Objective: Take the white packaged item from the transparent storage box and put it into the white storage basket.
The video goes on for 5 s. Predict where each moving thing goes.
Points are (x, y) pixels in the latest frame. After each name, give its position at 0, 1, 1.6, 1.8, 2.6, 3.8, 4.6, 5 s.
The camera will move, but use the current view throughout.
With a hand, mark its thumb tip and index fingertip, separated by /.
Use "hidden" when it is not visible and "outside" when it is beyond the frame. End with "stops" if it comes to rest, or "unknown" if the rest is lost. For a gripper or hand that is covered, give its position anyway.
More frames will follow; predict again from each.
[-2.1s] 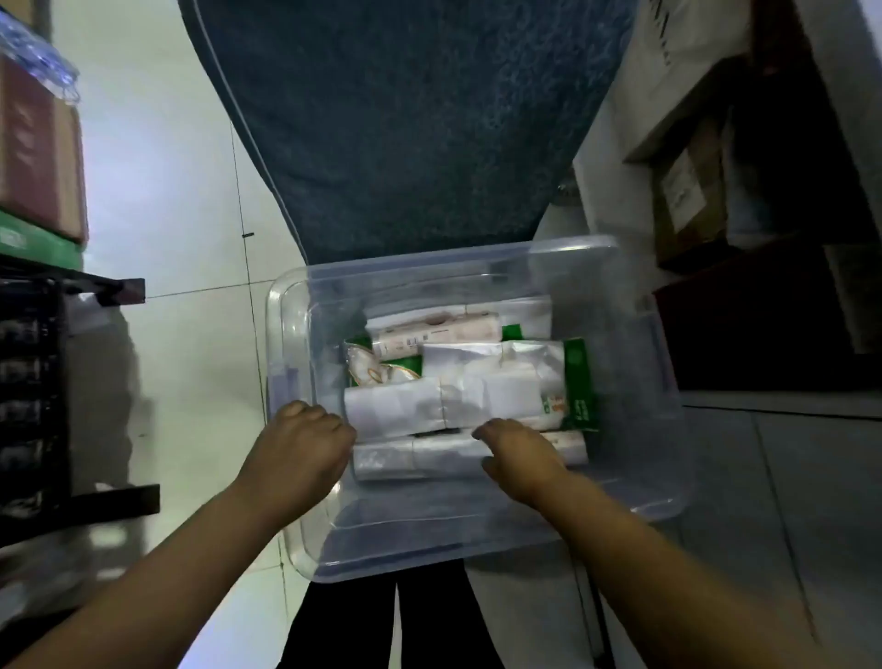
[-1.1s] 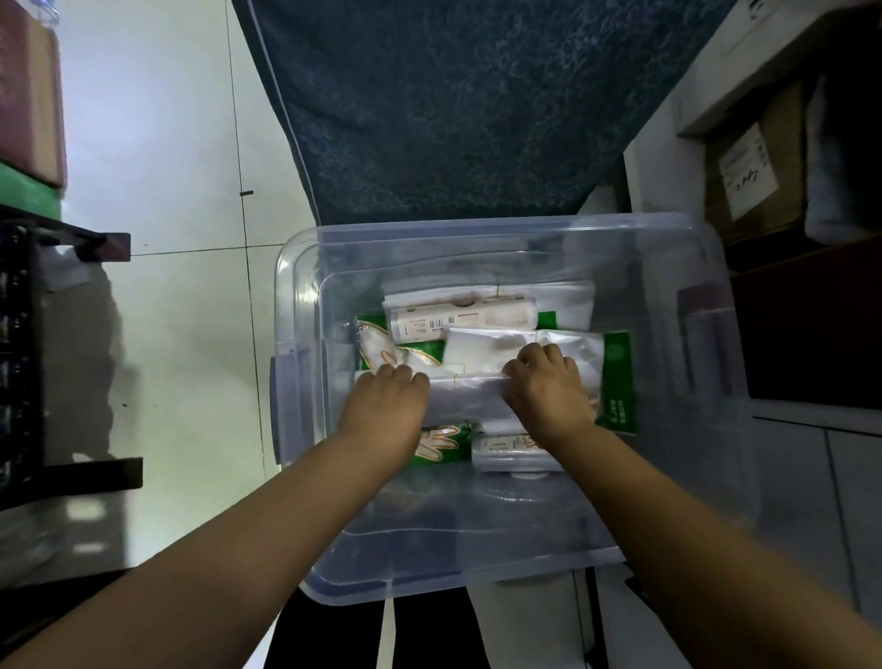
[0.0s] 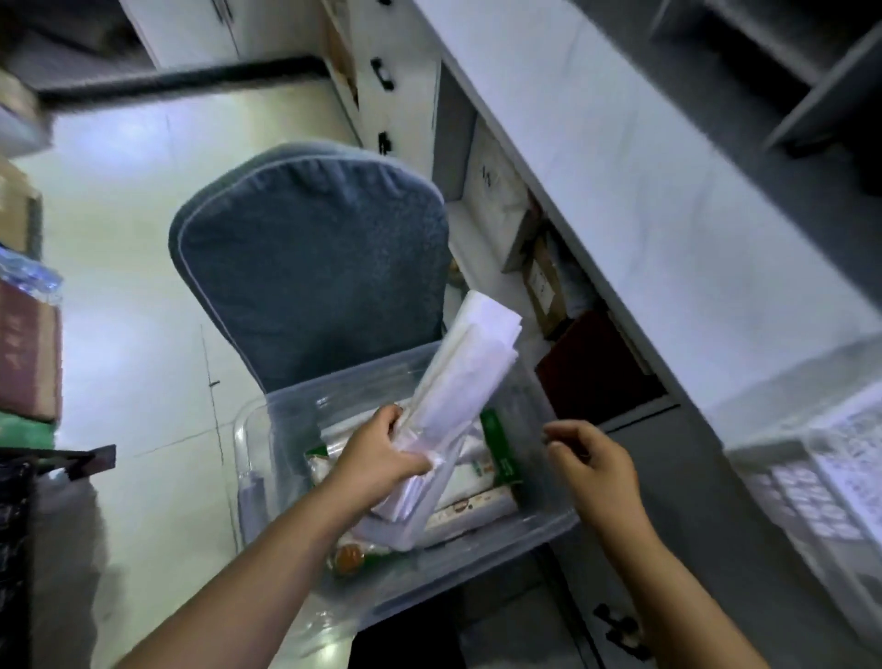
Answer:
large white bag bundle: (444, 400) outside outside outside outside stops
narrow folded clear bag bundle: (425, 494) outside hidden hidden outside outside outside hidden
left hand: (435, 461)/(419, 428) outside outside outside outside outside outside outside
right hand: (555, 443)/(545, 429) outside outside outside outside outside outside outside

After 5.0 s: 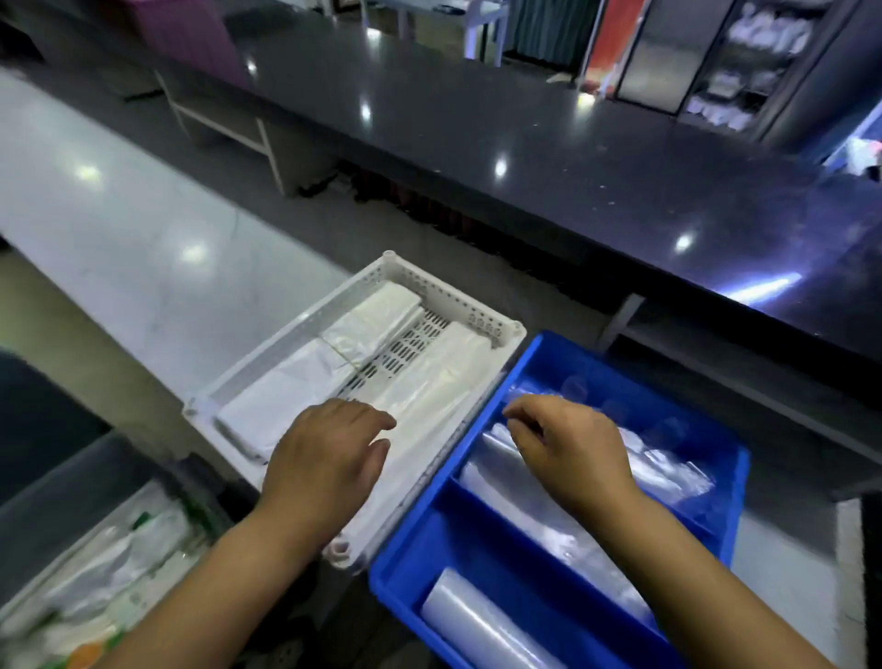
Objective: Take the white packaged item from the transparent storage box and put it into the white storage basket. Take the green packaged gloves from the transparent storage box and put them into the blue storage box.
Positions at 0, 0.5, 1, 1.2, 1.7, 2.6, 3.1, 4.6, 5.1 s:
rubber-banded clear bag bundle: hidden (139, 552) (139, 552) (139, 552) (123, 573) (21, 621) (115, 633) (90, 652) (90, 652)
green disposable glove pack: hidden (166, 576) (166, 576) (166, 576) (166, 576) (165, 565) (152, 524) outside outside
green disposable glove pack: hidden hidden outside outside outside outside outside (102, 590) (11, 487)
left hand: (367, 446)/(374, 434) outside outside outside (5, 613)/(14, 600) outside outside/(40, 668) outside outside
right hand: (501, 419)/(493, 415) (28, 447)/(52, 446) (32, 523)/(54, 521) (77, 534)/(87, 528) (133, 536)/(131, 534) (140, 538)/(126, 529) (128, 515)/(127, 502) (118, 528)/(127, 524) outside

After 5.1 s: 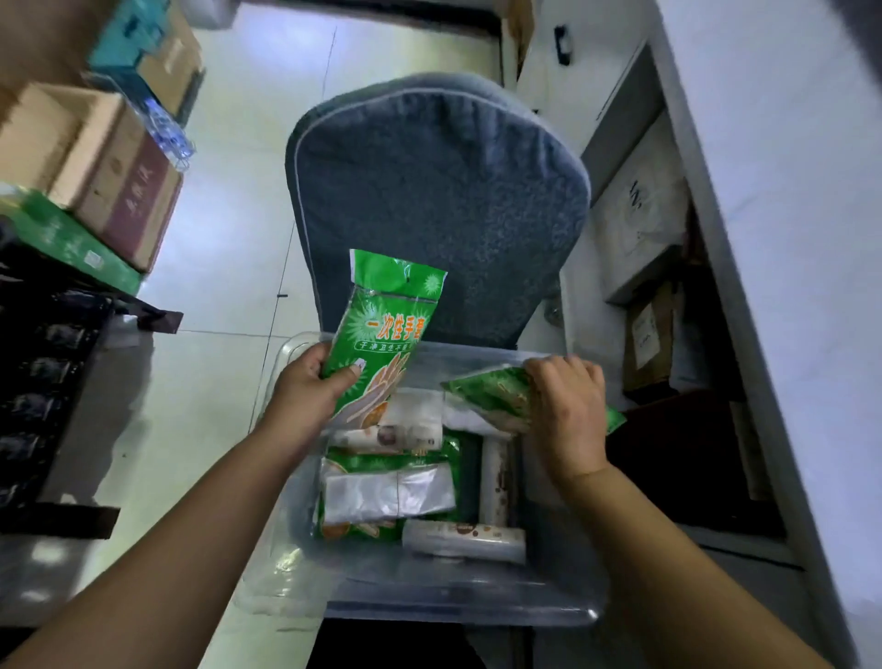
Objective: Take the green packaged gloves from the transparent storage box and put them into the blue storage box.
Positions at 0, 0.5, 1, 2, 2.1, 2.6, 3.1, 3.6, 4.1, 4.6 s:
rubber-banded clear bag bundle: (390, 494) (390, 494) (390, 494) (376, 508) (376, 506) (571, 513) outside hidden hidden hidden
green disposable glove pack: (379, 342) (453, 336) (367, 349) (160, 326) (158, 321) (273, 285) outside hidden hidden hidden
green disposable glove pack: (517, 396) (571, 379) (369, 401) (212, 363) (207, 365) (271, 395) hidden hidden hidden hidden
left hand: (361, 366)/(364, 348) (447, 362)/(465, 350) (377, 408)/(363, 385) (205, 382)/(201, 370) (201, 386)/(195, 372) (309, 391)/(298, 361) outside unknown
right hand: (527, 384)/(526, 374) (560, 258)/(542, 236) (452, 304)/(456, 286) (374, 504)/(374, 490) (376, 507)/(378, 491) (558, 492)/(579, 480) unknown

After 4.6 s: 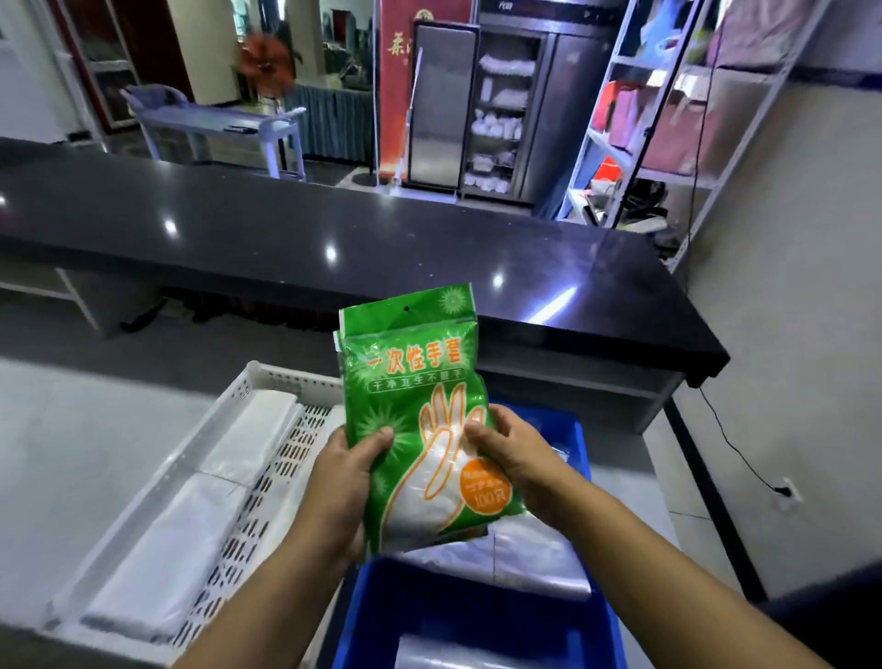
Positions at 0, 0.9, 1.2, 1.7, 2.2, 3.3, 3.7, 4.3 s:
green disposable glove pack: (340, 372) hidden hidden hidden (460, 376) (498, 371) (518, 368) (518, 368)
green disposable glove pack: (420, 421) (610, 408) (613, 402) (508, 375) (480, 421) (508, 403) stops
loose clear plastic gloves: (502, 458) (515, 460) (517, 457) (501, 464) (490, 491) (516, 393) (513, 432) (517, 424)
left hand: (390, 435)/(393, 421) (491, 471)/(490, 432) (479, 465)/(477, 461) (411, 510)/(430, 493) (405, 547)/(415, 538) (469, 431)/(482, 406) (462, 452)/(477, 451) (441, 469)/(456, 449)
right hand: (459, 428)/(458, 417) (617, 440)/(633, 413) (619, 434)/(631, 407) (529, 401)/(526, 371) (487, 411)/(488, 383) (532, 408)/(539, 415) (524, 475)/(520, 452) (553, 449)/(534, 436)

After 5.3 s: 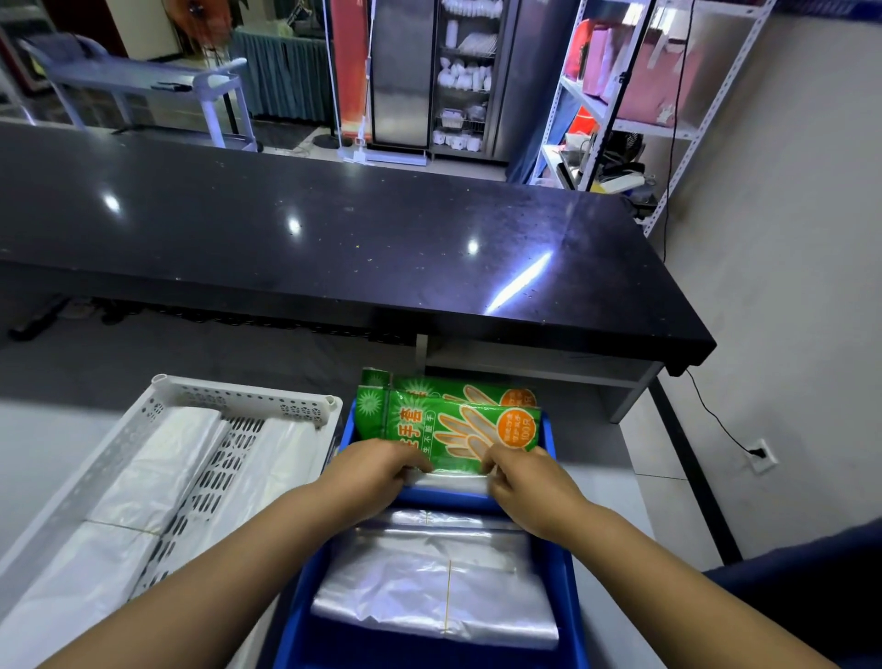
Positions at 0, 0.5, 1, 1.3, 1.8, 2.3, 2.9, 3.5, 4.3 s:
folded clear plastic bags: hidden hidden hidden hidden (446, 573) (438, 590) (437, 605) (437, 566) (391, 580)
rubber-banded clear bag bundle: (438, 586) (438, 586) (436, 587) (439, 607) (519, 473) (468, 462) (434, 556) hidden hidden
left hand: (401, 470)/(429, 463) (377, 512)/(383, 492) (400, 600)/(392, 565) (404, 617)/(402, 571) (413, 515)/(417, 498) (404, 594)/(405, 574) outside/(387, 657) (352, 625)/(375, 582) (276, 569)/(293, 556)
right hand: (495, 472)/(485, 467) (495, 509)/(496, 498) (454, 606)/(457, 560) (448, 629)/(450, 567) (530, 478)/(534, 469) (490, 477)/(493, 466) (460, 524)/(454, 520) (482, 548)/(472, 530) (446, 565)/(438, 531)

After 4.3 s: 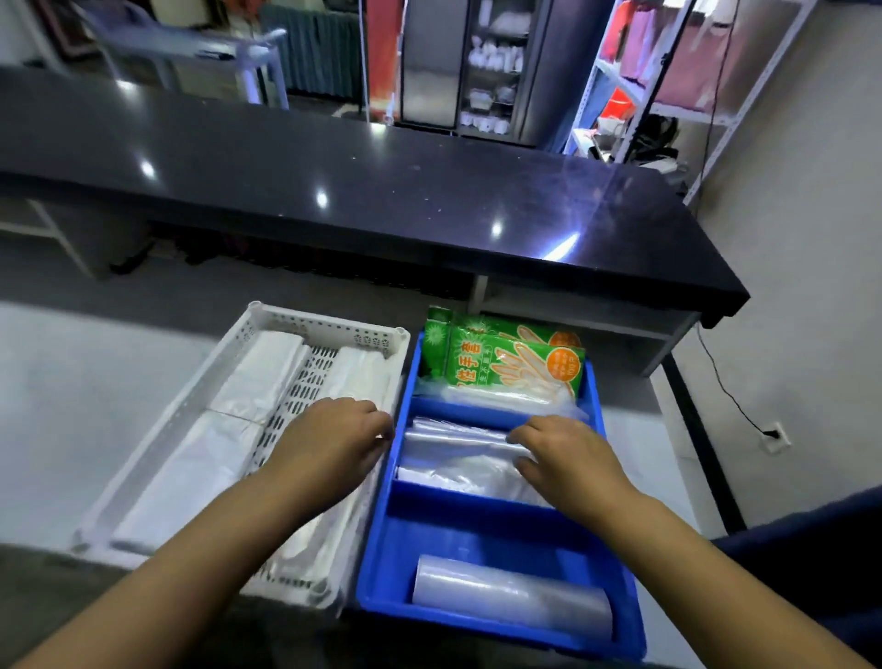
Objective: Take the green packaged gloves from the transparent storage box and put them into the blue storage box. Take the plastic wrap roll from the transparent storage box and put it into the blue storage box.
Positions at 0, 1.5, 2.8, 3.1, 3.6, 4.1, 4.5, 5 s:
white printed plastic wrap roll: hidden outside outside outside outside outside outside (312, 497)
white printed plastic wrap roll: hidden outside hidden outside outside outside outside (518, 567)
left hand: (385, 435)/(394, 430) outside outside outside outside outside outside (297, 580)/(252, 515)
right hand: (513, 451)/(504, 429) outside outside outside outside outside (204, 486)/(184, 481) (460, 454)/(454, 451)

